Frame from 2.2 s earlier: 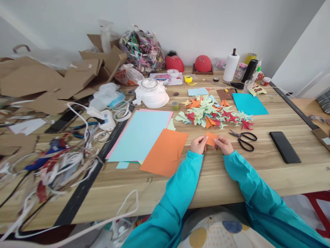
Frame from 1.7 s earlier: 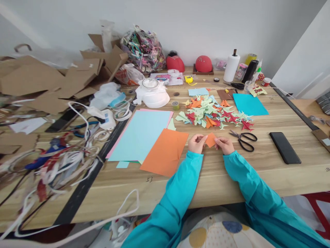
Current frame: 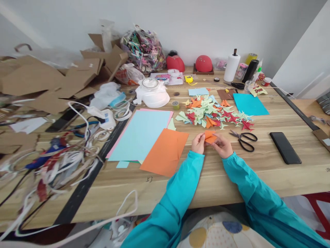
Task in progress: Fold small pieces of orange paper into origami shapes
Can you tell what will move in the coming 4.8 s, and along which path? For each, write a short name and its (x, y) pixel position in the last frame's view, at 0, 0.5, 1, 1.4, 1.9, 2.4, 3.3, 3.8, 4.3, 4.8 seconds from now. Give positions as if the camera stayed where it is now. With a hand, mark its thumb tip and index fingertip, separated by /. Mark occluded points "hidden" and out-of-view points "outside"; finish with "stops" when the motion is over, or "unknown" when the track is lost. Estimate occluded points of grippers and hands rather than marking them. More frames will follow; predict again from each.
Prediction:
left hand: (205, 134)/(206, 133) (203, 133)/(202, 134) (209, 136)/(203, 135) (208, 136)/(208, 136) (207, 137)/(207, 134) (212, 139)/(209, 134) (211, 138)/(210, 138) (211, 139)/(209, 138) (211, 137)/(205, 140) (210, 137)/(203, 139)

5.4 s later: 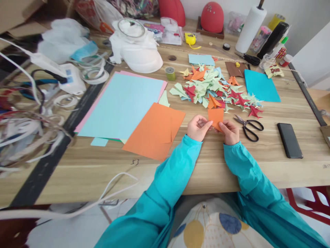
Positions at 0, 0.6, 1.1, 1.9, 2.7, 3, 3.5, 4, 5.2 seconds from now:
left hand: (215, 122)/(206, 123) (217, 125)/(207, 125) (217, 125)/(207, 125) (217, 123)/(208, 122) (217, 125)/(210, 136) (216, 124)/(210, 135) (214, 123)/(208, 134) (212, 120)/(207, 131) (215, 124)/(208, 135)
right hand: (219, 123)/(219, 125) (219, 123)/(219, 124) (220, 123)/(219, 124) (219, 123)/(220, 125) (217, 125)/(215, 131) (216, 125)/(214, 131) (215, 124)/(222, 136) (222, 120)/(221, 133) (214, 127)/(221, 133)

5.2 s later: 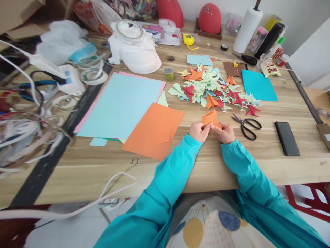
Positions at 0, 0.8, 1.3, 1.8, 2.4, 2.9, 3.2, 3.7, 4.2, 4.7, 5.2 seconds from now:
left hand: (213, 123)/(207, 133) (219, 128)/(212, 133) (220, 127)/(217, 124) (217, 123)/(211, 132) (215, 122)/(210, 131) (220, 127)/(215, 136) (218, 129)/(217, 134) (215, 127)/(211, 135) (214, 127)/(207, 134) (216, 125)/(215, 132) (216, 128)/(215, 134)
right hand: (212, 125)/(220, 132) (216, 124)/(220, 135) (216, 123)/(221, 134) (219, 122)/(223, 135) (225, 117)/(227, 132) (217, 122)/(218, 136) (216, 123)/(217, 135) (223, 117)/(225, 133) (225, 116)/(226, 133) (222, 119)/(224, 133) (215, 124)/(219, 135)

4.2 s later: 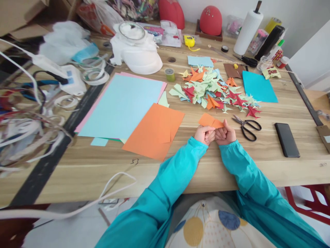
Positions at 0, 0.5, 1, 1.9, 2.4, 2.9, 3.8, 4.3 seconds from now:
small orange paper square: (210, 121) (208, 120) (206, 121) (205, 120) (208, 117) (212, 115) (212, 120) (214, 117)
left hand: (214, 128)/(207, 135) (216, 126)/(215, 133) (217, 129)/(215, 135) (213, 126)/(206, 133) (209, 118)/(205, 132) (212, 121)/(212, 120) (210, 120)/(206, 113) (212, 121)/(208, 120)
right hand: (225, 117)/(227, 134) (222, 120)/(224, 134) (215, 125)/(219, 136) (226, 118)/(223, 134) (222, 120)/(223, 136) (226, 120)/(224, 133) (215, 131)/(210, 124) (215, 124)/(215, 126)

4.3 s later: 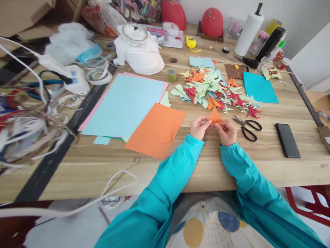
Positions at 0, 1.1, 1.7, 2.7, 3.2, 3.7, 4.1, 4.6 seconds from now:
left hand: (213, 121)/(209, 120) (217, 122)/(216, 124) (218, 123)/(217, 126) (219, 125)/(216, 128) (219, 128)/(217, 133) (218, 126)/(214, 133) (217, 125)/(213, 132) (217, 124)/(214, 130)
right hand: (215, 124)/(216, 125) (218, 123)/(220, 126) (219, 122)/(219, 124) (219, 122)/(219, 125) (217, 125)/(217, 127) (216, 123)/(217, 130) (215, 123)/(216, 131) (219, 122)/(221, 131)

